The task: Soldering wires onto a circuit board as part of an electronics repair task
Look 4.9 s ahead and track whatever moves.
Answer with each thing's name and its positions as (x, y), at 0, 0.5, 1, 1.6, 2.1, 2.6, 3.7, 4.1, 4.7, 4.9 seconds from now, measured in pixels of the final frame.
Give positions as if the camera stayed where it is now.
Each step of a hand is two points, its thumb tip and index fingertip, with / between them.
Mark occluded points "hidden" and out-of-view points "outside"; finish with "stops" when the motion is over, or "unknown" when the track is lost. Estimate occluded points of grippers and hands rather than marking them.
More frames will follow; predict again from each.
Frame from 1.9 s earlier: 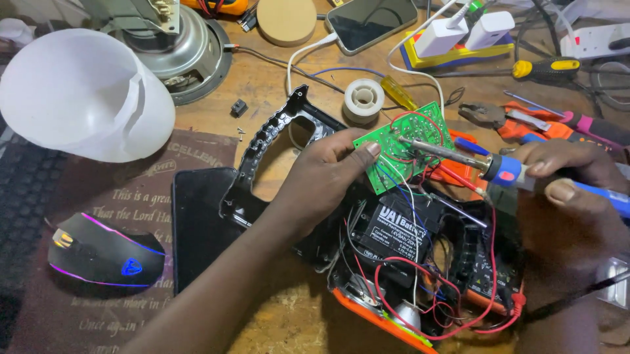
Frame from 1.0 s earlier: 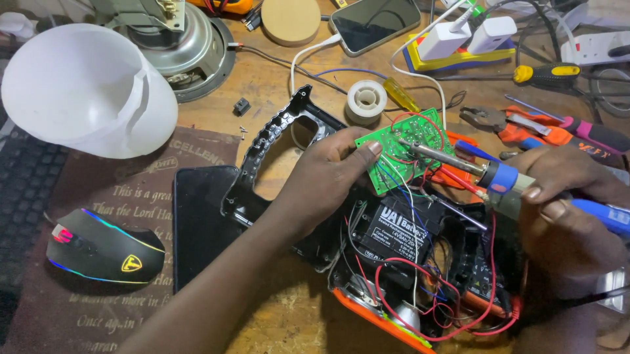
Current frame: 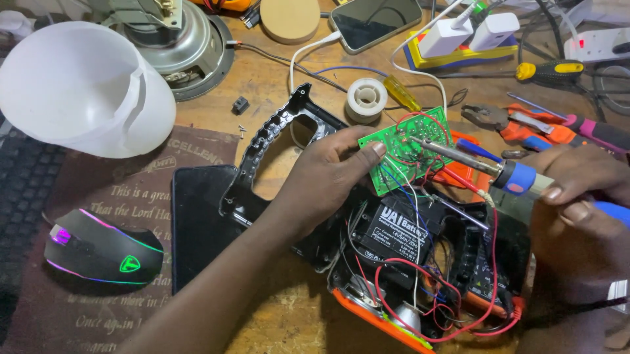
blue and grey soldering iron: (533, 183) (530, 184) (528, 181) (532, 180) (533, 185) (533, 186) (543, 189) (545, 192) (551, 194) (545, 192)
right hand: (573, 212)/(558, 197) (569, 214)/(557, 199) (564, 214)/(552, 196) (568, 212)/(554, 195) (574, 215)/(561, 200) (570, 214)/(559, 202) (586, 209)/(567, 206) (585, 218)/(569, 209) (590, 217)/(576, 210) (585, 219)/(572, 209)

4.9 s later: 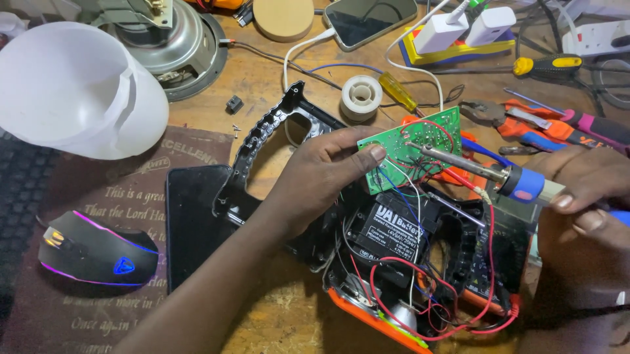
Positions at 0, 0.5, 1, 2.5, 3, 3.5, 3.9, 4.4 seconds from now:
blue and grey soldering iron: (542, 189) (539, 189) (539, 189) (552, 191) (553, 191) (554, 194) (557, 191) (568, 197)
right hand: (583, 216)/(570, 206) (580, 218)/(564, 209) (582, 220)/(564, 207) (595, 214)/(575, 212) (593, 217)/(573, 209) (595, 222)/(575, 212) (591, 218)/(571, 209) (604, 226)/(579, 213)

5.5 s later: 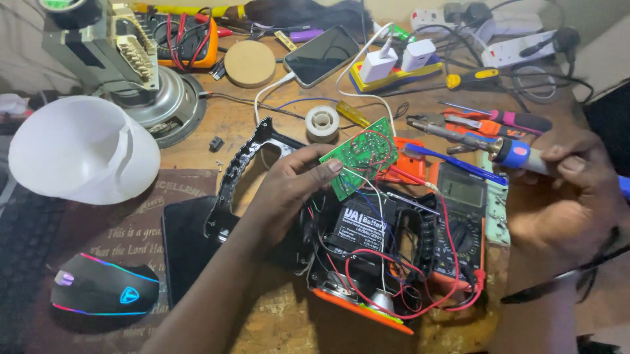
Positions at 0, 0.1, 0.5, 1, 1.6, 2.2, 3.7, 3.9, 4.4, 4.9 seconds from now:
green and yellow circuit board: (359, 157) (361, 159) (364, 160) (366, 157) (372, 165) (363, 168) (364, 163) (363, 163) (358, 161) (355, 164)
blue and grey soldering iron: (530, 159) (550, 168) outside (616, 246) (597, 235) stops
left hand: (341, 168)/(349, 154) (344, 172)/(353, 157) (345, 184)/(353, 159) (338, 179)/(349, 151) (341, 183)/(354, 156) (353, 209)/(353, 148) (349, 190)/(348, 134) (348, 191)/(347, 136) (348, 193)/(344, 135) (344, 173)/(342, 163)
right hand: (571, 173)/(557, 169) (589, 183)/(580, 176) outside (616, 250)/(616, 238) outside (395, 142)/(379, 129) (387, 150)/(373, 138) (387, 148)/(374, 140) (389, 146)/(373, 134) (383, 142)/(373, 131)

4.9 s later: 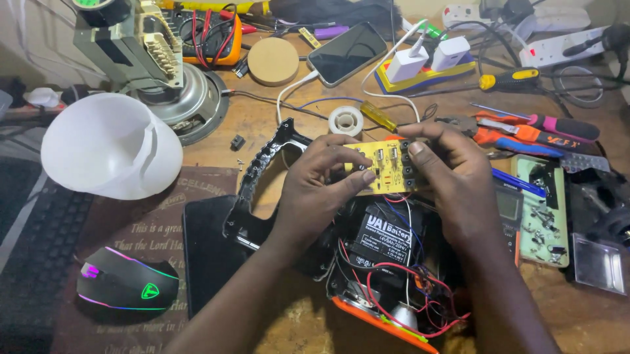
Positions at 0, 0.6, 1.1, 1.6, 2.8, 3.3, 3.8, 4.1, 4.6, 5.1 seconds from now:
left hand: (370, 177)/(368, 166) (376, 182)/(384, 169) (377, 183)/(372, 170) (375, 183)/(374, 173) (372, 180)/(365, 177) (372, 182)/(363, 178) (384, 194)/(380, 177) (382, 193)/(379, 178) (383, 193)/(379, 180) (382, 194)/(379, 184)
right hand: (414, 146)/(402, 133) (411, 139)/(401, 127) (413, 148)/(401, 129) (415, 147)/(397, 139) stops

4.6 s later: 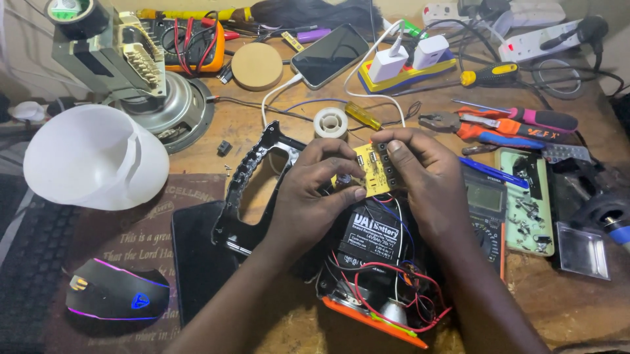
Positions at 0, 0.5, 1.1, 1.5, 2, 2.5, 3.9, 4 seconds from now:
left hand: (366, 191)/(362, 178) (365, 191)/(362, 182) (356, 180)/(349, 171) (355, 181)/(339, 179) (355, 183)/(334, 181) (353, 182)/(349, 175) (357, 179)/(342, 179) (357, 179)/(342, 179)

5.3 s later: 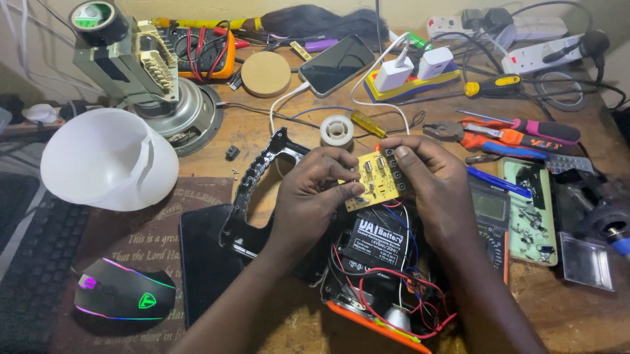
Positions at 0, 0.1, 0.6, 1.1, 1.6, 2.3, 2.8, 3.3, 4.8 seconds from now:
green and yellow circuit board: (372, 180) (372, 180) (373, 178) (395, 178) (367, 175) (383, 183) (374, 178) (371, 175) (361, 170)
left hand: (361, 185)/(359, 178) (361, 186)/(356, 180) (360, 180)/(365, 175) (372, 218)/(366, 152) (386, 212)/(365, 144) (391, 224)/(368, 130) (356, 184)/(353, 151) (355, 184)/(349, 147) (356, 187)/(337, 144)
right hand: (400, 152)/(381, 144) (400, 153)/(381, 144) (402, 150)/(383, 143) (418, 151)/(404, 140) (394, 146)/(387, 132) (402, 179)/(397, 172) (400, 175)/(392, 174) (390, 172)/(401, 179) (388, 167)/(400, 179)

